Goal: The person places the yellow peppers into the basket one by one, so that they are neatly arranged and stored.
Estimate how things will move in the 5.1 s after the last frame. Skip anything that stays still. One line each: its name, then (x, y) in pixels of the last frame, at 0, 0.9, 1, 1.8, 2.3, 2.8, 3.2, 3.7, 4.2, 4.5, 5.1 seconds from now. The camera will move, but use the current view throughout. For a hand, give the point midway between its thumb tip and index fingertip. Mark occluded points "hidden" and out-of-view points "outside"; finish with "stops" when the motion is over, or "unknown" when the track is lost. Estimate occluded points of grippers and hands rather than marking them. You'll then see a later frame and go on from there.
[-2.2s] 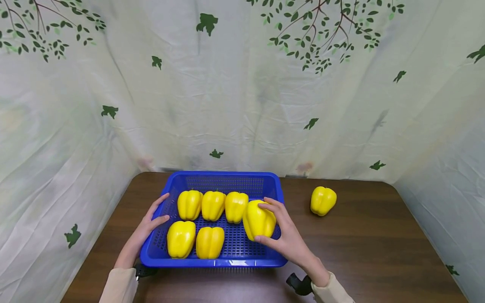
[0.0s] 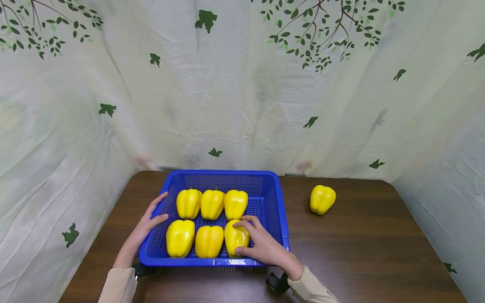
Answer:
right hand: (227, 237) (240, 222) (244, 220) (292, 200) (314, 196) (320, 194) (319, 196) (315, 197) (312, 199) (313, 199) (315, 195)

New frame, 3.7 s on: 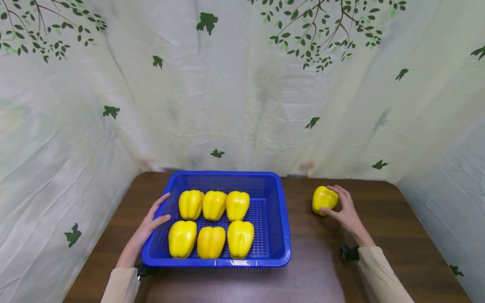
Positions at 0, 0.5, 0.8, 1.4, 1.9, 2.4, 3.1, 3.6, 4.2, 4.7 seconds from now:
yellow bell pepper: (325, 200) (325, 200) (325, 200) (325, 196) (313, 192) (295, 190) (274, 197) (267, 206) (263, 211) (262, 213)
right hand: (317, 198) (315, 200) (315, 200) (317, 195) (306, 191) (289, 191) (267, 199) (258, 207) (253, 213) (252, 215)

